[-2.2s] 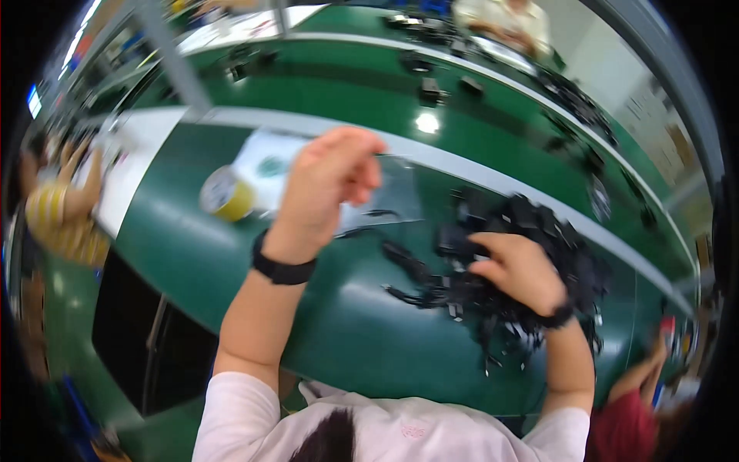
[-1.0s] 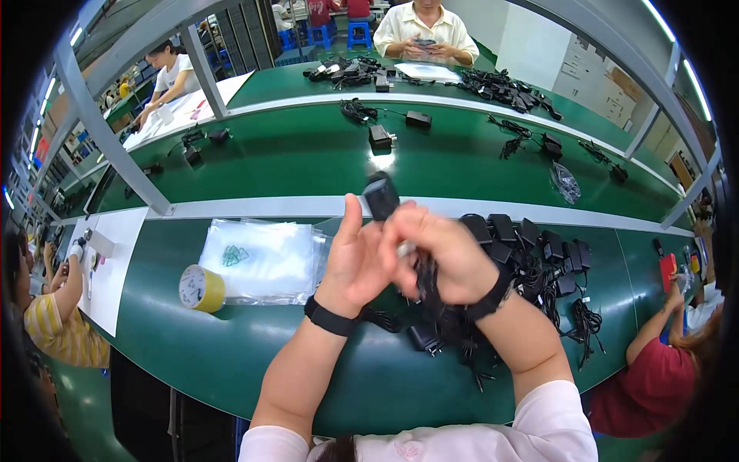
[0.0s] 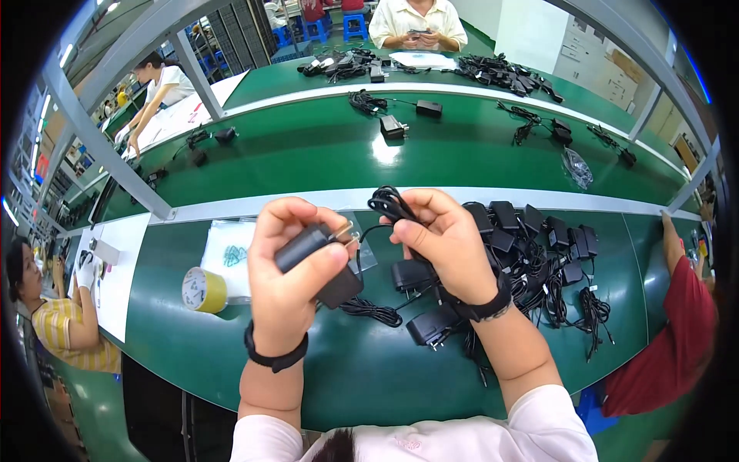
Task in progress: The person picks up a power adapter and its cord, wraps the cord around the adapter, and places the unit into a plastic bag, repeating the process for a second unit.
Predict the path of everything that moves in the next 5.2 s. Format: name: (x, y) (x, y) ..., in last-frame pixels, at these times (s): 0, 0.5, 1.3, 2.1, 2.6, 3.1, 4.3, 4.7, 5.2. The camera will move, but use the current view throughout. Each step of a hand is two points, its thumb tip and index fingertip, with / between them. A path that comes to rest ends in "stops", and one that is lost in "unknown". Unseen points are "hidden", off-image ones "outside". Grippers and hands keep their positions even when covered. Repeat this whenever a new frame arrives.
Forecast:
black power adapter with cord: (320, 263) (303, 267) (274, 255) (273, 265) (267, 263) (325, 212) (337, 205) (329, 212) (279, 273)
clear plastic bag: (234, 256) (234, 256) (234, 256) (234, 256) (234, 256) (234, 256) (229, 258) (291, 247) (279, 250)
left hand: (341, 253)/(311, 208) (313, 250)/(283, 220) (319, 257)/(262, 201) (292, 262)/(251, 239) (295, 257)/(254, 248) (260, 244)/(245, 229) (229, 248)/(216, 263) (307, 268)/(277, 278) (260, 235)/(267, 247)
right hand: (400, 222)/(395, 203) (336, 267)/(332, 216) (314, 294)/(305, 237) (308, 253)/(295, 248) (317, 262)/(297, 240) (330, 226)/(356, 185) (362, 203)/(351, 190) (345, 214)/(337, 205) (294, 291)/(285, 252)

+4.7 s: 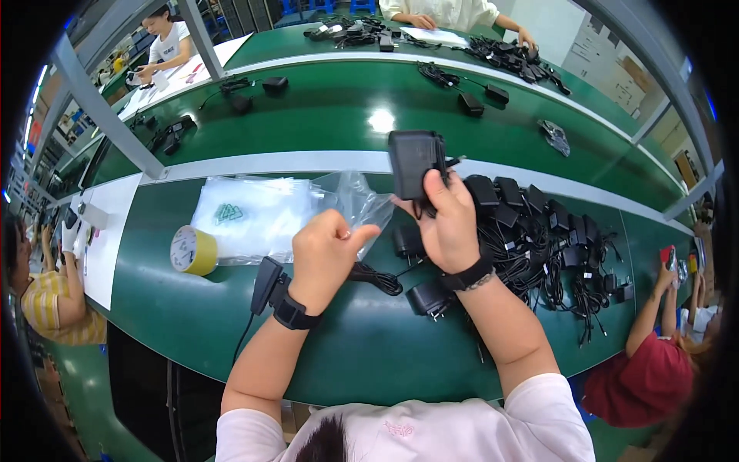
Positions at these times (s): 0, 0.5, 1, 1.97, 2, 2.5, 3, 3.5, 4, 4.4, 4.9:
black power adapter with cord: (417, 167) (359, 231) (374, 183) (342, 202) (340, 201) (340, 178) (332, 171) (340, 190) (326, 189) (339, 178) (311, 182)
clear plastic bag: (352, 206) (340, 208) (360, 159) (312, 182) (301, 178) (329, 154) (307, 155) (338, 202) (346, 201) (352, 174) (338, 155)
left hand: (374, 230)/(339, 239) (329, 186)/(332, 202) (363, 210)/(355, 212) (366, 219)/(367, 213) (358, 217)/(358, 208) (389, 216)/(379, 213) (404, 226)/(392, 214) (312, 184)/(336, 163) (341, 189)/(347, 175) (331, 169)/(331, 160) (308, 187)/(306, 167)
right hand: (436, 171)/(419, 162) (364, 254)/(362, 208) (393, 192)/(383, 181) (362, 227)/(361, 191) (359, 232)/(358, 195) (367, 197)/(395, 187) (342, 183)/(356, 128) (345, 213)/(365, 158) (356, 208)/(355, 169) (387, 198)/(383, 173) (396, 171)/(387, 145)

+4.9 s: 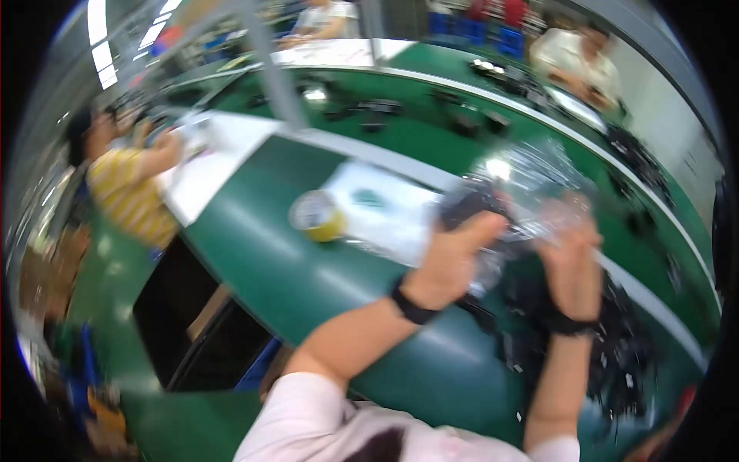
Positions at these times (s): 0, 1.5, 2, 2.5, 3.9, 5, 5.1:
black power adapter with cord: (476, 213) (485, 254) (495, 272) (591, 198) (637, 222) stops
clear plastic bag: (514, 202) (489, 248) (496, 270) (592, 196) (637, 222) stops
black power adapter with cord: (464, 125) (464, 125) (464, 125) (464, 125) (426, 162) (462, 218) (459, 219)
left hand: (498, 221)/(500, 203) (493, 216)/(500, 222) (489, 219)/(499, 214) (315, 153)/(304, 127) (449, 153)/(448, 132) (516, 222)/(502, 177) (511, 222)/(497, 175)
right hand: (550, 238)/(552, 212) (532, 236)/(515, 231) (530, 242)/(506, 226) (576, 208)/(586, 195) (487, 286)/(507, 203) (540, 238)/(520, 233) (532, 241)/(512, 237)

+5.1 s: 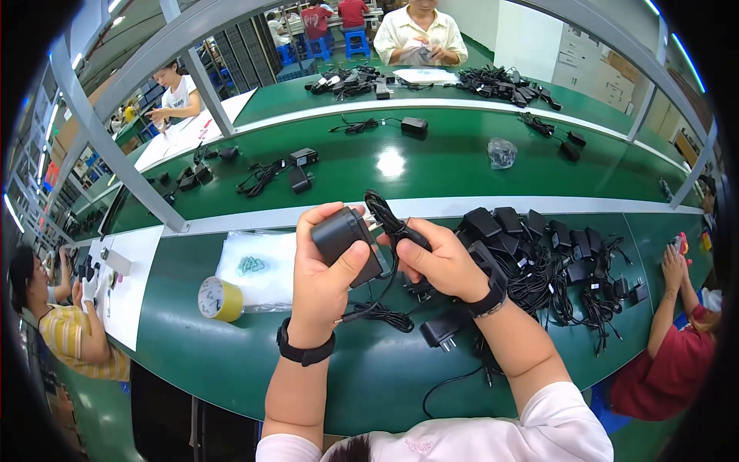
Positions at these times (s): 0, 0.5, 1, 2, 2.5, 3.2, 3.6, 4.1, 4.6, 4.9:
black power adapter with cord: (346, 245) (352, 246) (305, 249) (343, 258) (368, 243) (444, 176) (439, 175) (375, 208) (373, 247) (369, 269)
clear plastic bag: (259, 269) (259, 269) (259, 269) (259, 269) (259, 269) (259, 269) (260, 267) (297, 257) (292, 269) (305, 257)
left hand: (363, 241)/(336, 203) (393, 252)/(354, 218) (343, 244)/(286, 222) (386, 261)/(335, 231) (389, 253)/(349, 226) (278, 268)/(269, 266) (264, 260)/(252, 268) (336, 264)/(311, 262) (309, 233)/(304, 242) (323, 239)/(317, 244)
right hand: (399, 243)/(385, 246) (392, 281)/(384, 268) (378, 258)/(348, 286) (414, 225)/(388, 222) (378, 277)/(385, 219) (415, 191)/(426, 161) (406, 189)/(421, 161) (375, 211)/(349, 219) (346, 272)/(360, 219) (352, 291)/(337, 259)

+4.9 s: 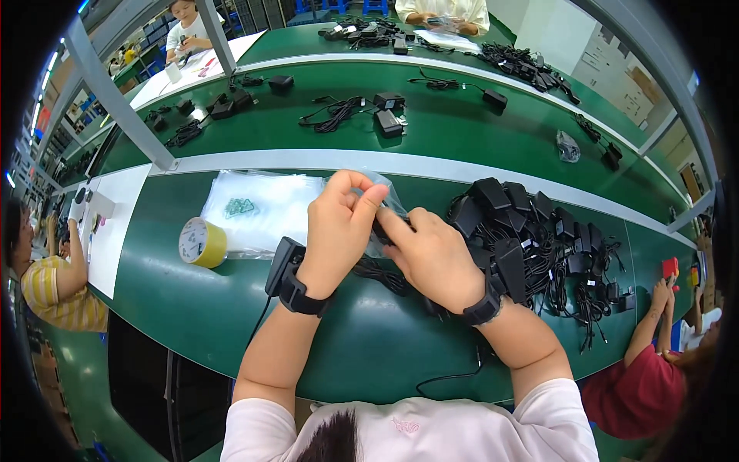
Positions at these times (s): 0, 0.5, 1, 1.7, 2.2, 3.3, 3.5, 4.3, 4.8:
black power adapter with cord: (389, 225) (381, 187) (355, 159) (290, 172) (300, 189) (303, 207) (280, 212) (205, 197) (219, 202)
clear plastic bag: (379, 206) (360, 161) (347, 152) (314, 185) (326, 194) (320, 213) (295, 215) (209, 197) (154, 198)
left hand: (379, 189)/(369, 193) (410, 214)/(398, 213) (406, 210)/(392, 186) (329, 177)/(351, 162) (341, 201)/(345, 166) (330, 219)/(345, 184) (318, 218)/(340, 184) (279, 196)/(290, 179) (290, 208)/(296, 182)
right hand: (396, 247)/(388, 211) (393, 201)/(389, 171) (370, 187)/(392, 125) (355, 212)/(366, 146) (381, 195)/(363, 172) (360, 176)/(351, 187) (356, 177)/(340, 184) (315, 213)/(315, 192) (388, 147)/(404, 152)

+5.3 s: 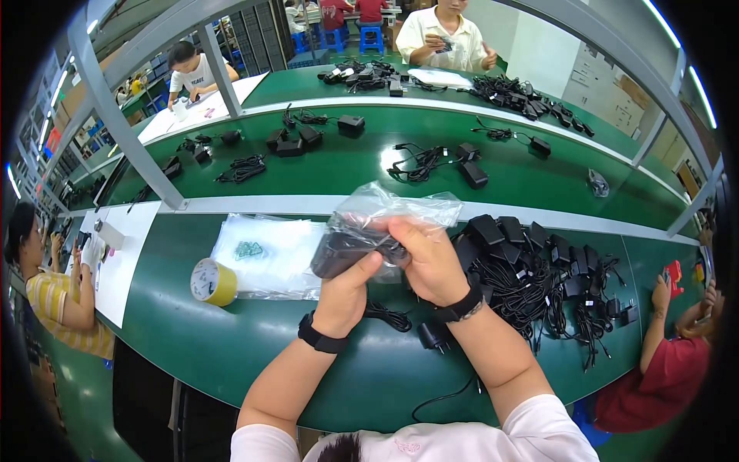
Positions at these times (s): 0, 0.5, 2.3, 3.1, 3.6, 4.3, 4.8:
black power adapter with cord: (352, 248) (388, 275) (409, 186) (415, 154) stops
clear plastic bag: (383, 226) (397, 268) (406, 189) (415, 154) stops
black power adapter with cord: (290, 148) (290, 148) (290, 148) (325, 147) (303, 161) (343, 216) (403, 276)
left hand: (379, 257)/(360, 217) (378, 255)/(375, 249) (273, 219)/(266, 195) (135, 261)/(150, 227) (275, 215)/(231, 165) (361, 228)/(364, 202) (411, 316)/(407, 271)
right hand: (393, 222)/(371, 221) (391, 258)/(389, 238) (394, 181)/(378, 180) (332, 158)/(329, 130) (303, 170)/(303, 149) (400, 286)/(387, 262) (529, 205)/(529, 200)

